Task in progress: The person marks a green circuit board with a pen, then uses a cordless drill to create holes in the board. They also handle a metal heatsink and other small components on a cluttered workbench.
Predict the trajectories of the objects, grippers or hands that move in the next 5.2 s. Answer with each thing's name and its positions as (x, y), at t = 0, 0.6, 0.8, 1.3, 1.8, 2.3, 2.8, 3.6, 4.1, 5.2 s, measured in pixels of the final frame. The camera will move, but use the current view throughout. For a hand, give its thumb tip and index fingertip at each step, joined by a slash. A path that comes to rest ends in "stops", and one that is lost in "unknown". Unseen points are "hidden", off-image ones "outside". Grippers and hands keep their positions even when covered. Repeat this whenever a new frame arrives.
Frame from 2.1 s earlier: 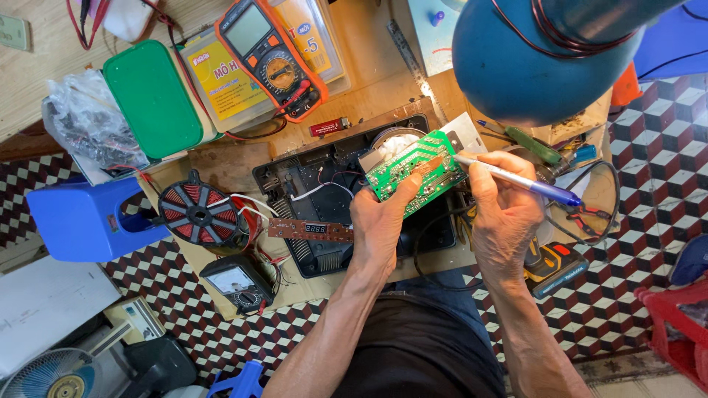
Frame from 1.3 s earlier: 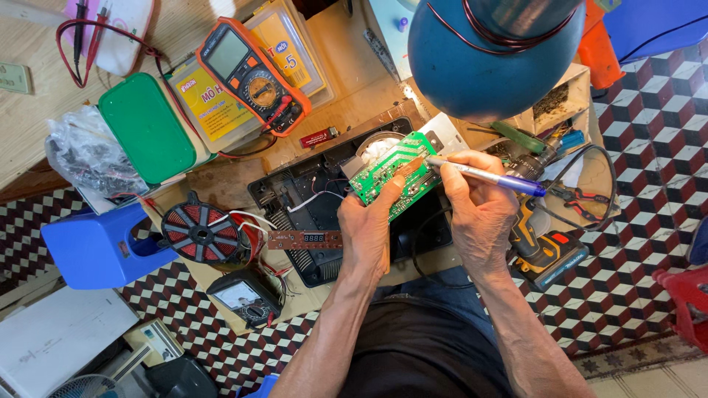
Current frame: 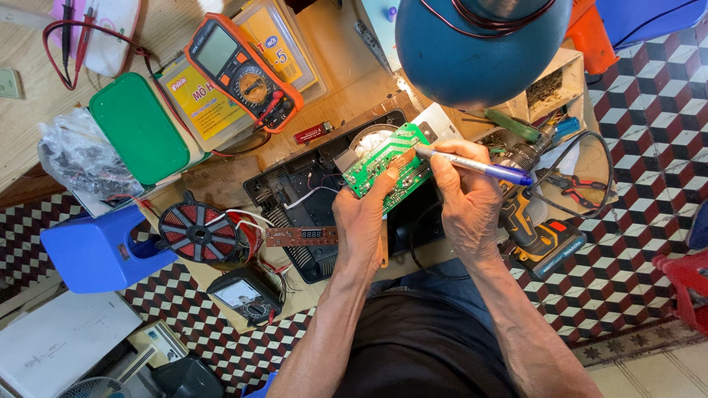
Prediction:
white marker pen with blue cap: (475, 165) (475, 160) (474, 159) (473, 156) (474, 156) (476, 155) (476, 155) (477, 185) (442, 206) (486, 172)
right hand: (439, 162)/(442, 150) (440, 158)/(438, 145) (439, 155)/(437, 142) (439, 154)/(436, 141) (440, 155)/(438, 141) (443, 155)/(440, 141) (442, 154)/(440, 141) (441, 170)/(443, 149) (414, 186)/(420, 163) (446, 163)/(443, 148)

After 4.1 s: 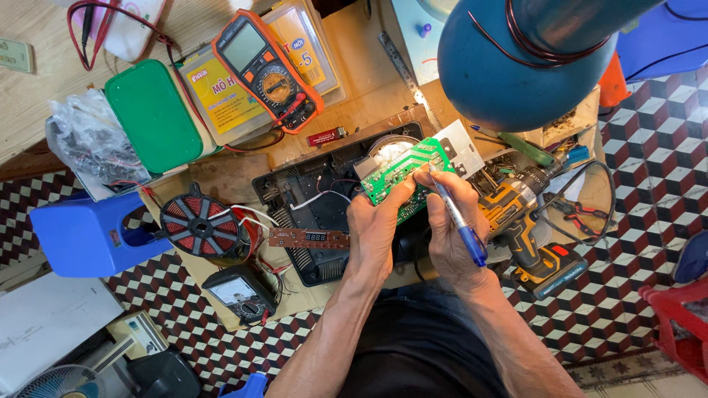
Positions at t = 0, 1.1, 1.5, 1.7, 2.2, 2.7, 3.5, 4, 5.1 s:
white marker pen with blue cap: (458, 218) (502, 188) (489, 186) (488, 185) (480, 184) (478, 183) (481, 180) (483, 180) (489, 178)
right hand: (431, 196)/(439, 174) (464, 176)/(461, 162) (450, 182)/(459, 170) (448, 183)/(457, 171) (441, 184)/(448, 173) (439, 182)/(446, 171) (443, 180)/(448, 170) (444, 180)/(451, 171) (450, 175)/(457, 168)

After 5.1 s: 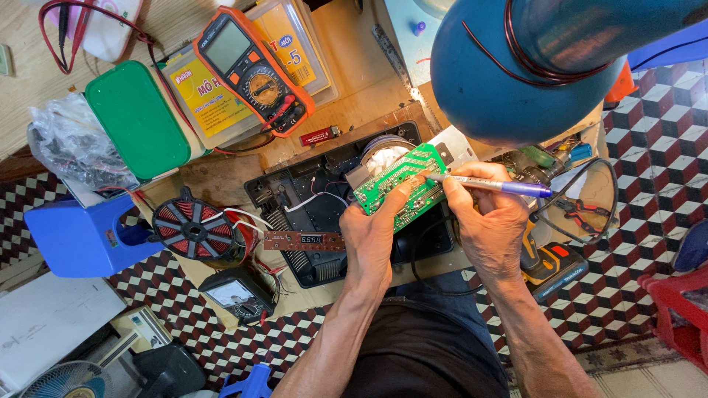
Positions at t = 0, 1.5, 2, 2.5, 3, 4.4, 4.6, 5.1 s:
white marker pen with blue cap: (490, 185) (501, 186) (503, 184) (495, 186) (492, 186) (514, 184) (506, 178) (477, 168)
right hand: (449, 182)/(457, 174) (457, 184)/(466, 175) (460, 182)/(469, 171) (452, 185)/(461, 174) (449, 185)/(457, 173) (477, 185)/(475, 182) (478, 180)/(465, 176) (446, 170)/(444, 173)

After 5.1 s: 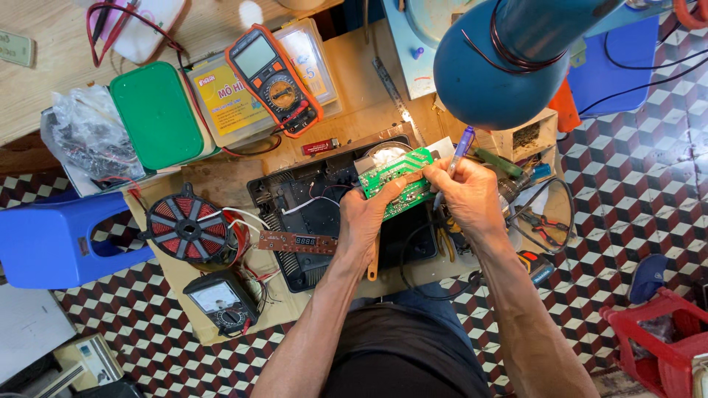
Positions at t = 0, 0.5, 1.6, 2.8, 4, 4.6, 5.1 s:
green circuit board with heatsink: (399, 184) (409, 193) (433, 190) stops
white marker pen with blue cap: (455, 164) (511, 194) (685, 17) outside hidden hidden hidden
thin copper strip: (415, 176) (456, 179) hidden (484, 166) (500, 175) (499, 179) (500, 184)
red-handled scissors: hidden outside outside outside (539, 229) (539, 233) (535, 236)
left hand: (401, 183)/(405, 171) (379, 205)/(375, 186) (397, 210)/(396, 200) (496, 175)/(490, 164) (498, 176)/(502, 174) (499, 182)/(497, 182) (501, 188)/(502, 191)
right hand: (429, 168)/(428, 173) (481, 180)/(480, 189) (663, 17)/(654, 26) (679, 73)/(671, 72) (516, 233)/(502, 245) (517, 235)/(509, 249) (515, 239)/(506, 253)

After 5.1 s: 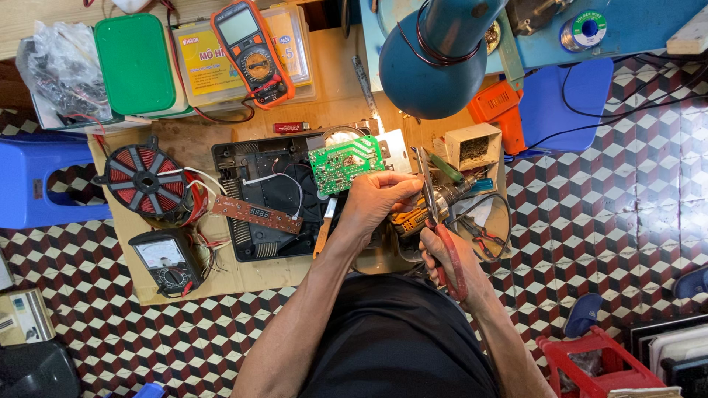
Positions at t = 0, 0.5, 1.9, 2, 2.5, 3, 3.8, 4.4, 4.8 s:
thin copper strip: (418, 181) (427, 187) (415, 166) (414, 161) (412, 157) (414, 158) (416, 158) stops
red-handled scissors: (436, 223) (444, 230) (452, 211) (450, 211) (442, 207) stops
left hand: (417, 183)/(420, 189) (425, 188)/(430, 195) (414, 167)/(415, 172) (411, 162)/(412, 167) (406, 154)/(412, 158) (408, 155)/(411, 158) (411, 157)/(414, 159) stops
right hand: (426, 233)/(423, 250) (423, 243)/(430, 256) (441, 227)/(449, 243) (436, 227)/(448, 246) (435, 217)/(429, 236) (431, 222)/(432, 238) (432, 223)/(433, 243) stops

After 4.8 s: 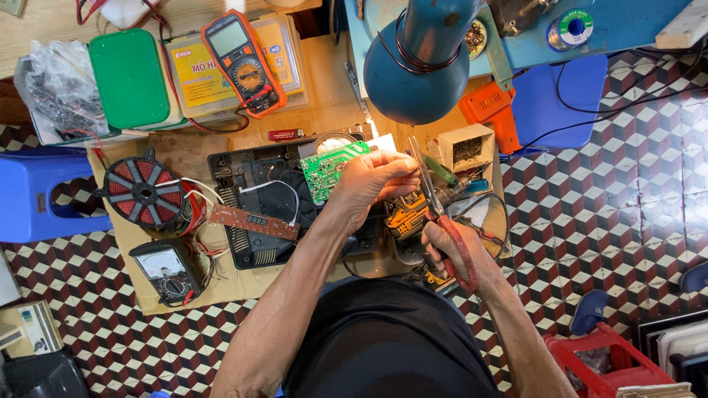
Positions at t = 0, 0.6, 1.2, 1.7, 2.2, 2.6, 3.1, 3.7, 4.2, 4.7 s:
green circuit board with heatsink: (334, 168) (334, 168) (334, 168) (334, 168) (334, 168) (334, 168) (337, 190) stops
thin copper strip: (415, 165) (416, 164) (416, 200) (381, 216) (367, 220) (360, 185) (359, 179) (363, 176) (387, 162) (379, 164)
red-handled scissors: (439, 214) (439, 215) (646, 64) (581, 62) (581, 62) (581, 62) hidden hidden hidden hidden
left hand: (409, 163)/(414, 166) (407, 164)/(412, 165) (407, 202)/(413, 204) (376, 224)/(379, 218) (353, 226)/(361, 221) (311, 216)/(309, 206) (312, 201)/(309, 194) (318, 200)/(322, 195) stops
right hand: (432, 226)/(428, 247) (424, 226)/(426, 251) (607, 87)/(615, 110) (515, 151)/(506, 160) (382, 233)/(376, 228) (374, 187)/(376, 187) (375, 173)/(375, 179) (382, 172)/(378, 178) (404, 166)/(400, 165) (396, 166)/(393, 162)

